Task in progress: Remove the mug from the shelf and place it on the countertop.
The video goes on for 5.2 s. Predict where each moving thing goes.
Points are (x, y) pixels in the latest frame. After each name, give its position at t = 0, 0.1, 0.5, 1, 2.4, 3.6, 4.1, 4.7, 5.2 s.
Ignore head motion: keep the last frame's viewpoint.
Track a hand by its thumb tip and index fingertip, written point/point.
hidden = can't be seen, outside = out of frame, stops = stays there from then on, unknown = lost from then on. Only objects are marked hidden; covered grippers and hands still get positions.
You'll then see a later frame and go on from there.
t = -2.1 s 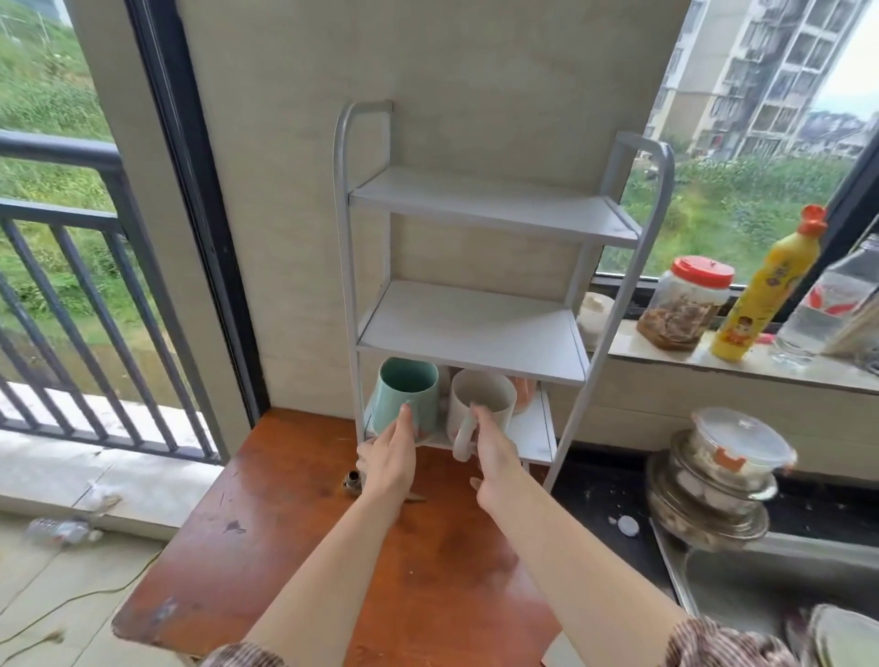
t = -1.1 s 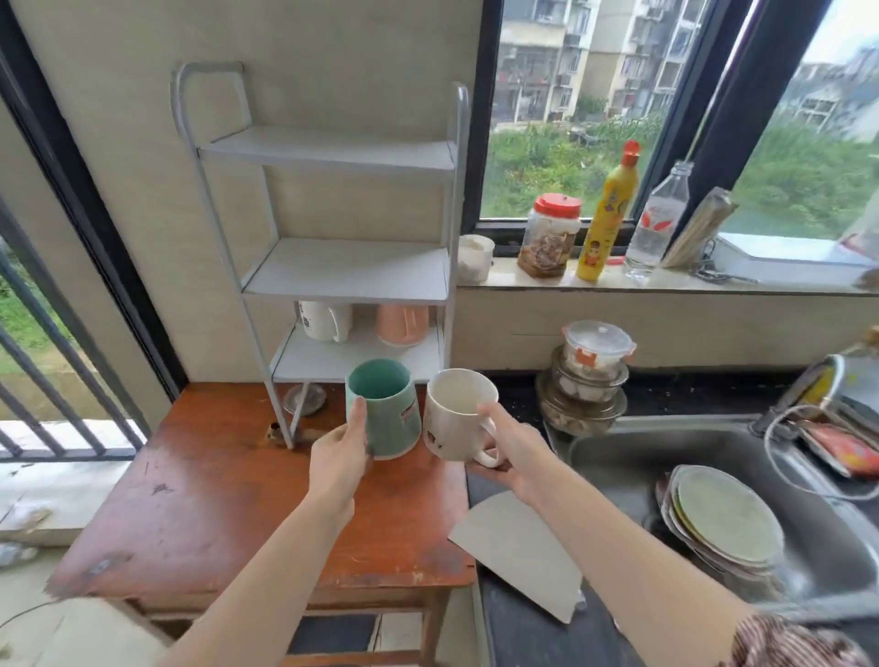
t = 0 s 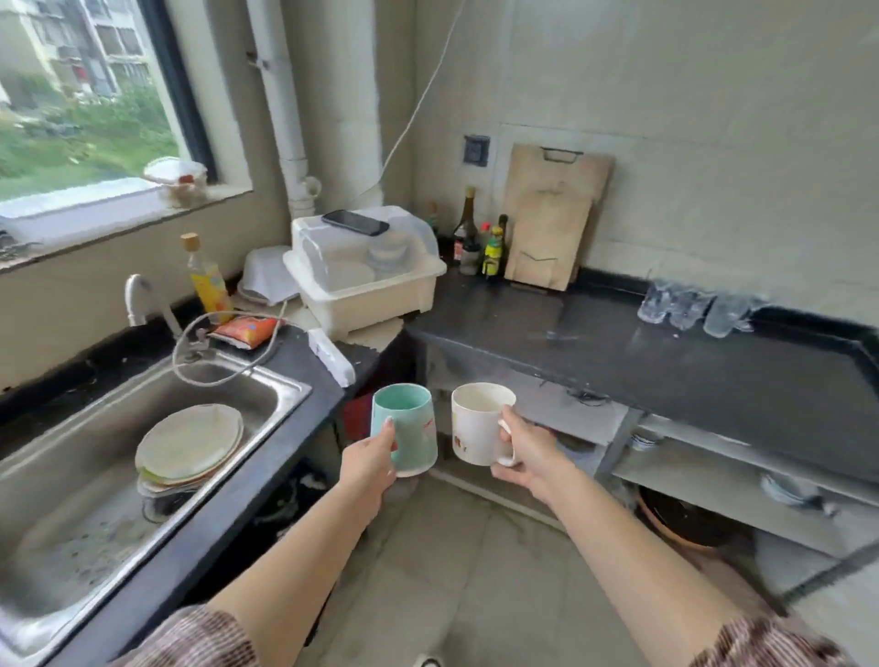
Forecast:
mint green mug: (407, 428) (454, 413) (591, 365) (651, 323) stops
white mug with small print: (482, 422) (524, 415) (645, 371) (710, 339) (695, 328) (693, 335) stops
left hand: (390, 417)/(395, 440) (441, 403)/(445, 426) (579, 357)/(580, 376) (645, 326)/(649, 336) (647, 335)/(655, 338) (529, 324)/(527, 331) (323, 476)/(315, 485) outside outside
right hand: (501, 406)/(495, 424) (544, 402)/(536, 417) (656, 369)/(651, 374) (719, 337)/(711, 346) (700, 338)/(695, 344) (558, 326)/(553, 320) (375, 454)/(357, 424) outside outside

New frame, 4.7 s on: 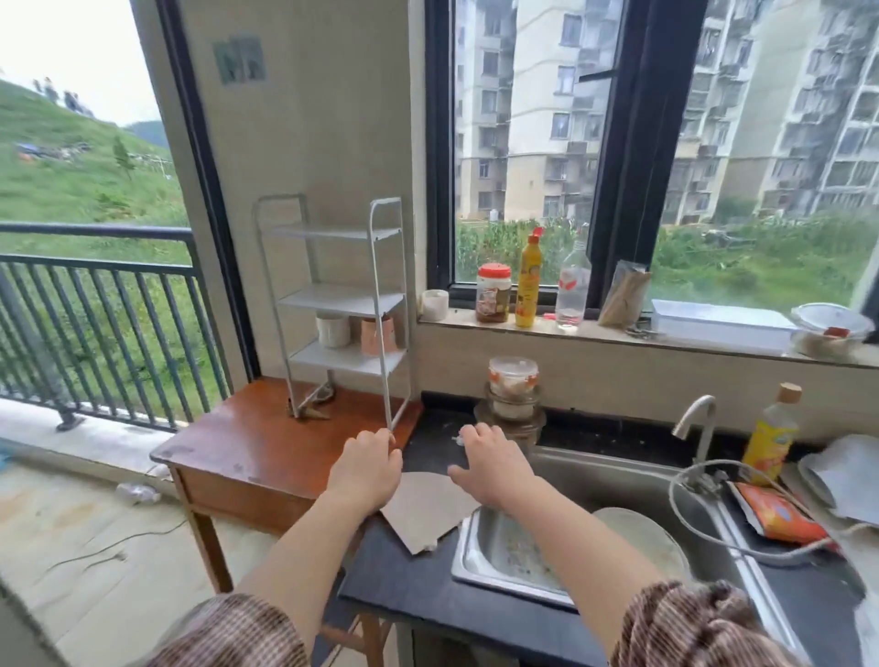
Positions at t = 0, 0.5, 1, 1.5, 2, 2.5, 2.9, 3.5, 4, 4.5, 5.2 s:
white mug: (332, 330) (332, 330) (332, 330) (320, 331) (318, 334) (310, 343) (360, 406) (644, 656) outside hidden hidden
salmon pink mug: (378, 336) (378, 336) (378, 336) (364, 342) (360, 347) (351, 364) (409, 437) outside hidden hidden hidden
left hand: (394, 444)/(391, 439) (329, 366)/(327, 366) (330, 345)/(326, 345) (331, 331)/(334, 342) (316, 333)/(323, 347) (305, 348)/(312, 358) (354, 407)/(364, 422) (634, 644)/outside outside unknown
right hand: (450, 463)/(463, 437) (364, 380)/(376, 365) (349, 357)/(371, 343) (356, 339)/(361, 342) (364, 334)/(357, 361) (361, 360)/(352, 380) (421, 438)/(408, 463) outside unknown

